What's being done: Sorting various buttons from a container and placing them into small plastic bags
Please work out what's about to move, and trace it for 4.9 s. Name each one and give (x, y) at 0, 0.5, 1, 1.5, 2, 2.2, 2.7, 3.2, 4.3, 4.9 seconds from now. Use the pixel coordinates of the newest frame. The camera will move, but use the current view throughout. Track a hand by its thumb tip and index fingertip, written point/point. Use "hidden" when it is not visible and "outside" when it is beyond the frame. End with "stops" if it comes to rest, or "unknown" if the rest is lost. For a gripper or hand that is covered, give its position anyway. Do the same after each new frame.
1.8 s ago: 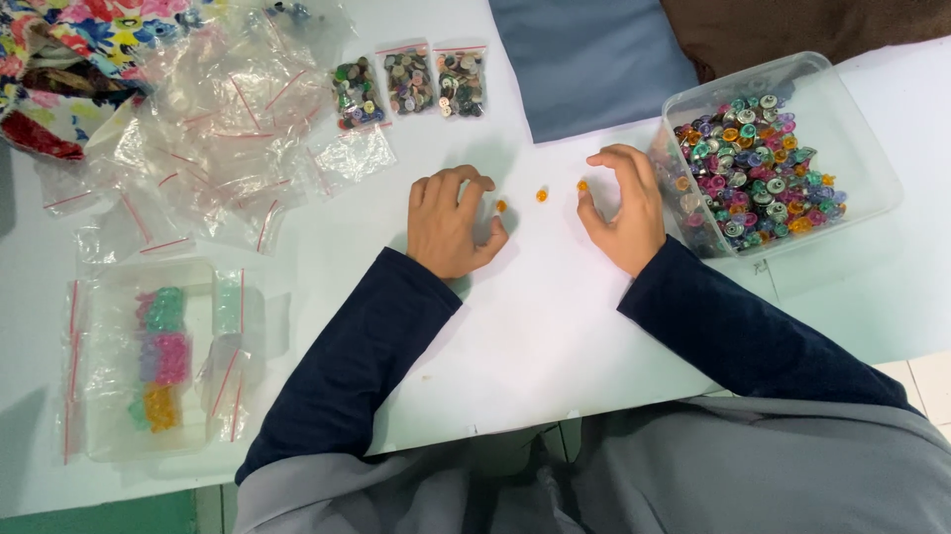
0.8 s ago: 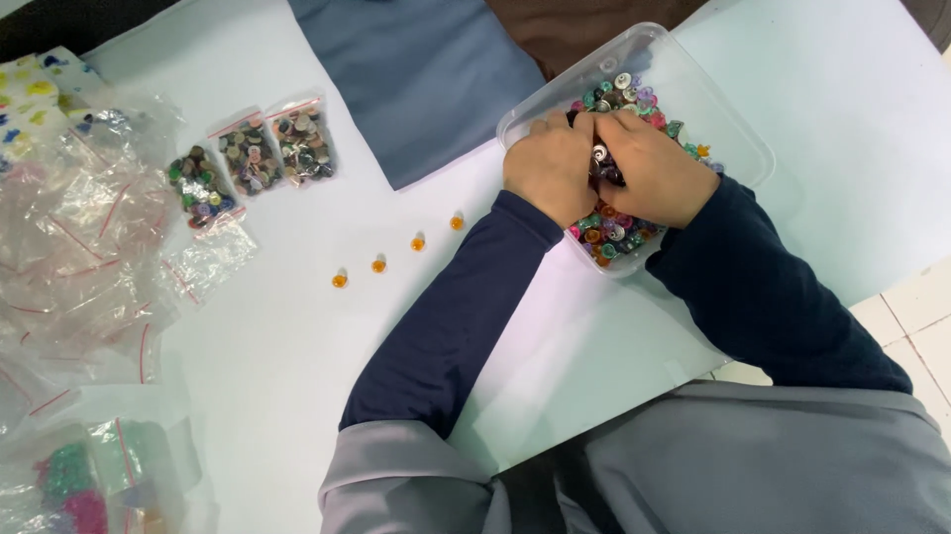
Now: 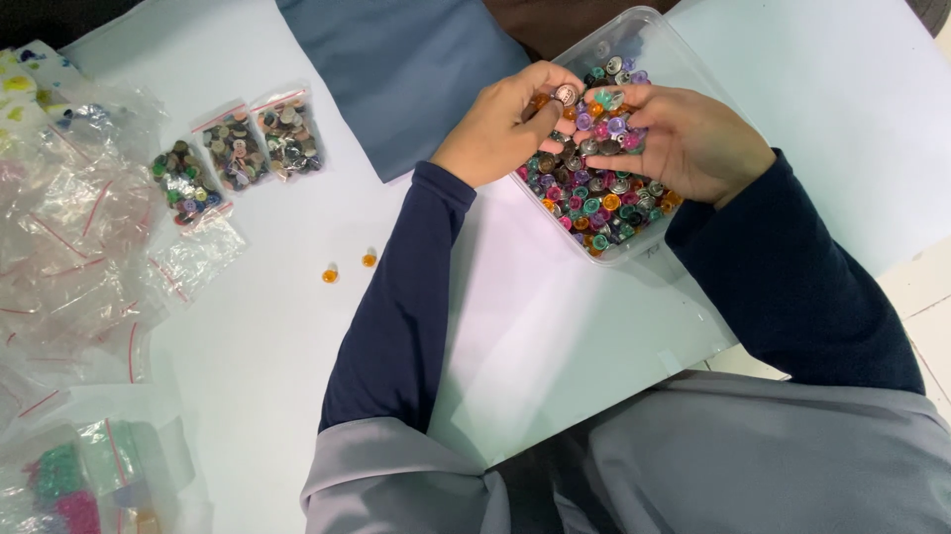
orange button: hidden hidden hidden (533, 154) (438, 257) hidden hidden hidden hidden hidden
left hand: (555, 100)/(582, 94) (591, 131)/(586, 119) (580, 136)/(571, 126) (538, 161)/(538, 152) (442, 259)/(436, 250) (421, 251)/(413, 242) (423, 251)/(417, 218) (429, 253)/(428, 223) (429, 248)/(428, 220) (433, 245)/(424, 218)
right hand: (626, 120)/(580, 102) (608, 119)/(581, 120) (614, 102)/(579, 110) (582, 107)/(587, 104) (448, 248)/(435, 238) (458, 237)/(441, 211) (471, 226)/(446, 200) (474, 227)/(436, 209) (463, 225)/(431, 212) (460, 225)/(432, 208)

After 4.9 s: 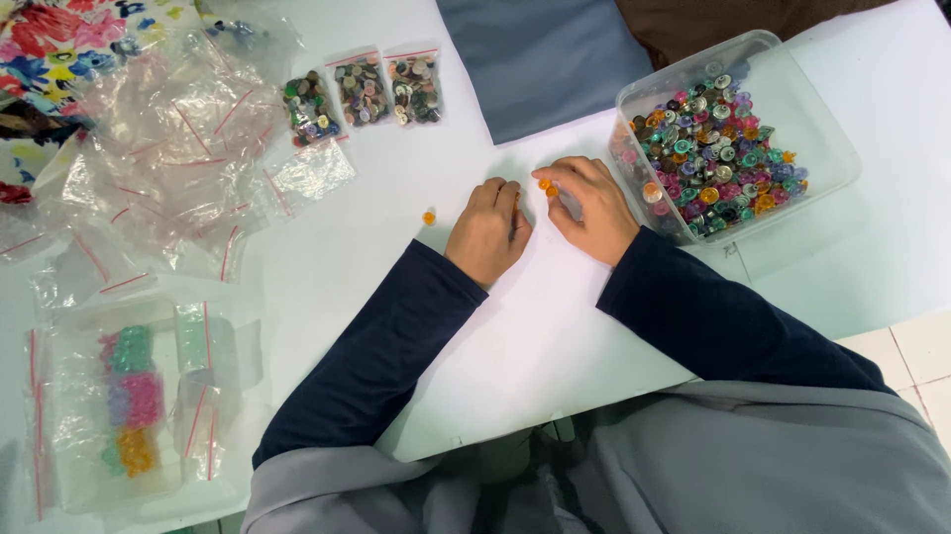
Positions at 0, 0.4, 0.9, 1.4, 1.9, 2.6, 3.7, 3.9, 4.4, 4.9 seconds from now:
left hand: (517, 214)/(515, 187) (531, 214)/(537, 165) (681, 179)/(697, 139) (671, 204)/(665, 140) (674, 130)/(687, 118) (683, 140)/(694, 115) (687, 131)/(687, 116) (659, 163)/(662, 152) (667, 155)/(678, 133) (689, 118)/(701, 107)
right hand: (552, 197)/(534, 175) (573, 193)/(566, 167) (709, 172)/(701, 127) (668, 178)/(677, 132) (724, 134)/(700, 101) (736, 136)/(701, 110) (726, 126)/(741, 86) (719, 146)/(714, 114) (698, 175)/(694, 158) (705, 110)/(697, 93)

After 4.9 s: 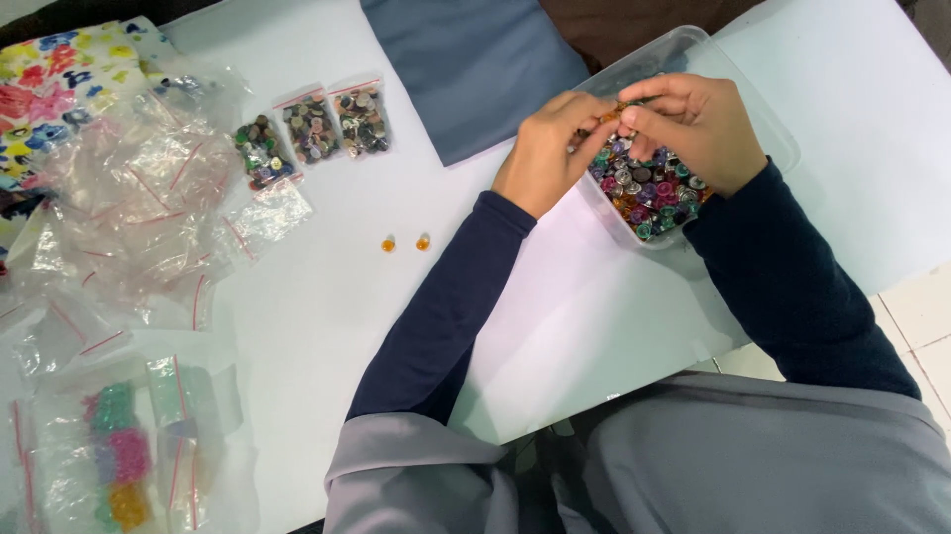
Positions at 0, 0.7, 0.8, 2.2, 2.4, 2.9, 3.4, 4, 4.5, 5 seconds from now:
orange button: (606, 117) (397, 248) (387, 258) (399, 247) stops
orange button: (621, 108) (433, 240) (427, 242) (440, 234) (438, 233) (438, 231) (435, 230) (435, 231) (439, 228) (442, 225)
left hand: (609, 126)/(618, 114) (401, 248)/(388, 244) (393, 259)/(378, 255) (411, 258)/(398, 230) (410, 254)/(391, 227) (404, 255)/(402, 235) (403, 255)/(402, 236) (405, 257)/(394, 225) (475, 207)/(472, 175) (634, 208)/(624, 141)
right hand: (626, 115)/(618, 98) (432, 244)/(433, 236) (426, 246)/(424, 239) (431, 237)/(420, 221) (439, 237)/(418, 221) (437, 235)/(421, 217) (441, 232)/(424, 219) (440, 234)/(423, 223) (473, 185)/(452, 159) (635, 217)/(630, 147)

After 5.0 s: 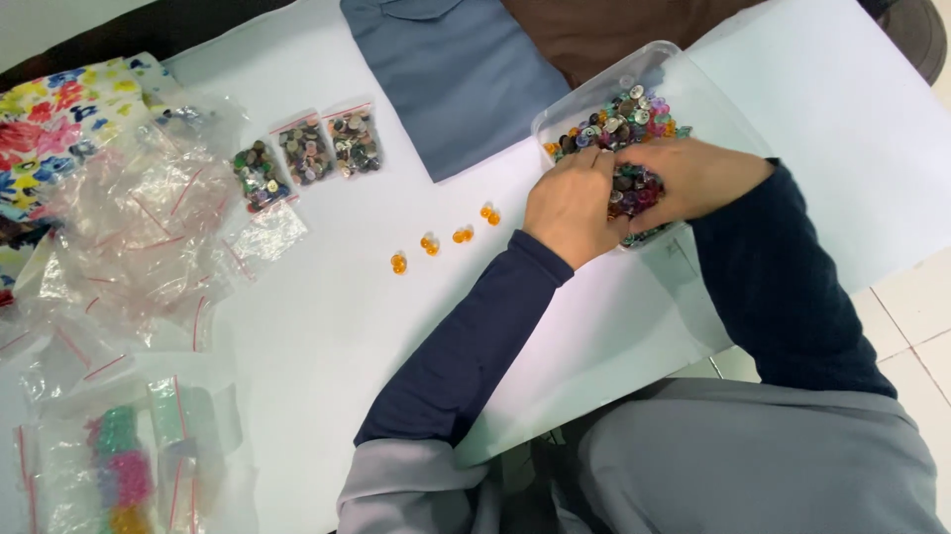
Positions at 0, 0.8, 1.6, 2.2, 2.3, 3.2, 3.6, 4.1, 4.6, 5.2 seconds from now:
orange button: hidden hidden hidden hidden hidden (594, 139) (414, 220) (358, 298) hidden hidden
orange button: hidden hidden hidden hidden (656, 129) (644, 112) (511, 196) (381, 278) hidden hidden
left hand: (623, 224)/(609, 161) (604, 163)/(597, 143) (606, 139)/(609, 131) (599, 130)/(602, 126) (604, 128)/(603, 129) (601, 146)/(594, 143) (429, 223)/(422, 213) (377, 302)/(364, 293) (373, 306)/(359, 285) (297, 302)/(287, 293)
right hand: (623, 234)/(615, 167) (616, 174)/(616, 141) (634, 147)/(624, 131) (617, 157)/(616, 148) (631, 133)/(625, 124) (647, 117)/(622, 110) (447, 205)/(439, 197) (380, 288)/(381, 275) (374, 289)/(368, 271) (315, 281)/(290, 269)

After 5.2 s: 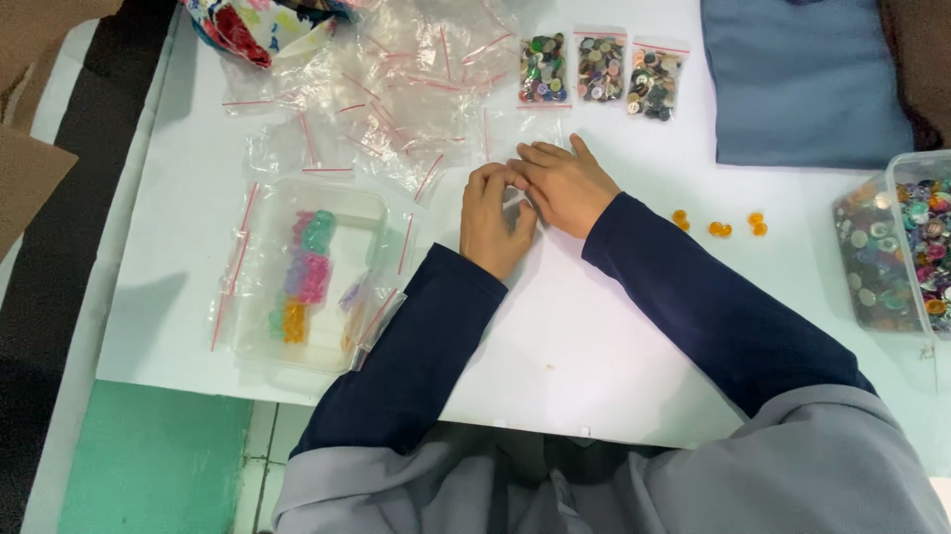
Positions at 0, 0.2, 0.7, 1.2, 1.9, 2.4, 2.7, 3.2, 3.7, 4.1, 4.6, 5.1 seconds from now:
small clear zip bag: (523, 136) (525, 139) (547, 222) (551, 258) (539, 225) (539, 247) (555, 274) (558, 285) (554, 273) (554, 250) stops
orange button: hidden hidden hidden (598, 220) (598, 220) (604, 214) (607, 210) (586, 228) (593, 230) (610, 226) (614, 218) (618, 211)
orange button: hidden hidden hidden hidden hidden hidden (612, 212) (595, 229) (601, 232) (615, 228) (619, 221) (623, 214)
left hand: (523, 200)/(521, 187) (525, 196)/(514, 174) (549, 191)/(546, 182) (574, 227)/(572, 220) (551, 189)/(539, 193) (559, 205)/(528, 212) (586, 248)/(566, 238) (588, 254)/(570, 237) (586, 250)/(560, 225) (571, 207)/(585, 228) (565, 213)/(588, 227) (567, 222)/(589, 220)
right hand: (531, 188)/(512, 165) (534, 180)/(519, 159) (572, 233)/(573, 217) (586, 212)/(584, 212) (606, 227)/(589, 193) (594, 233)/(577, 221) (609, 217)/(611, 201) (585, 234)/(585, 217) (587, 236)/(590, 219) (603, 223)/(603, 213) (596, 231)/(593, 235) (615, 220)/(631, 202)

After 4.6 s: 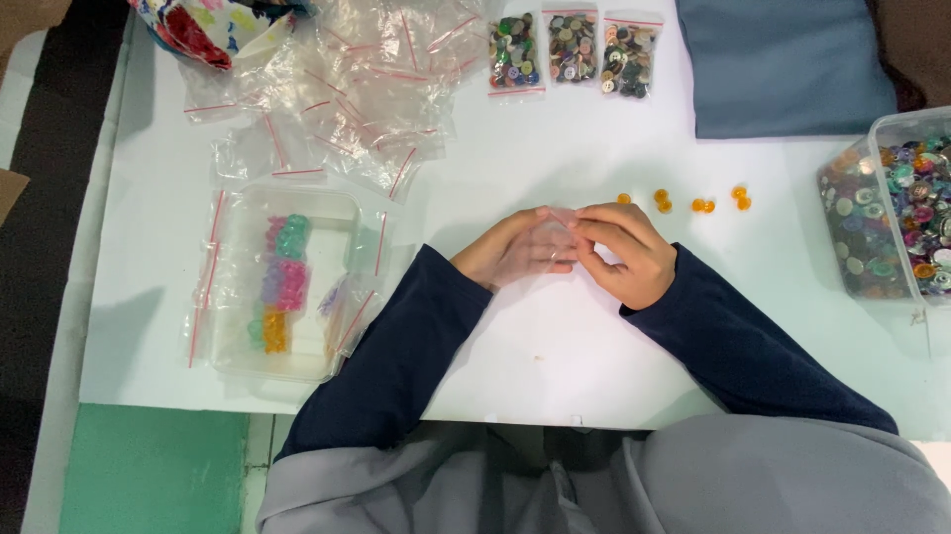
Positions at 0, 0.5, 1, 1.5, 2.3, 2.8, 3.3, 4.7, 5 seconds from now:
small clear zip bag: (538, 248) (534, 246) (542, 250) (544, 254) (543, 242) (560, 243) (615, 239) (621, 249) (623, 243)
orange button: (624, 199) hidden hidden hidden hidden (628, 218) hidden hidden hidden
orange button: (661, 196) (661, 196) (661, 196) (661, 196) (661, 196) (661, 196) hidden (668, 217) (661, 228)
orange button: (664, 205) (664, 205) (664, 205) (664, 205) (664, 205) hidden hidden (669, 224) (665, 235)
orange button: (596, 210) (600, 202) (565, 247) (535, 286) (547, 277) (553, 278) (605, 270) (618, 280) (624, 275)
orange button: (602, 212) (605, 204) hidden hidden (547, 272) (552, 272) (602, 266) (613, 275) (621, 270)
left hand: (547, 206)/(573, 219) (549, 216)/(573, 211) (558, 219)/(580, 222) (556, 219)/(588, 216) (541, 200)/(577, 205) (569, 206)/(597, 215) (637, 208)/(655, 213) (637, 217)/(648, 219) (632, 208)/(645, 212)
right hand: (579, 224)/(576, 228) (599, 211)/(613, 191) (586, 223)/(581, 214) (581, 246)/(574, 231) (617, 223)/(604, 210) (623, 223)/(621, 210) (663, 207)/(664, 196) (676, 222)/(672, 199) (685, 227)/(667, 191)

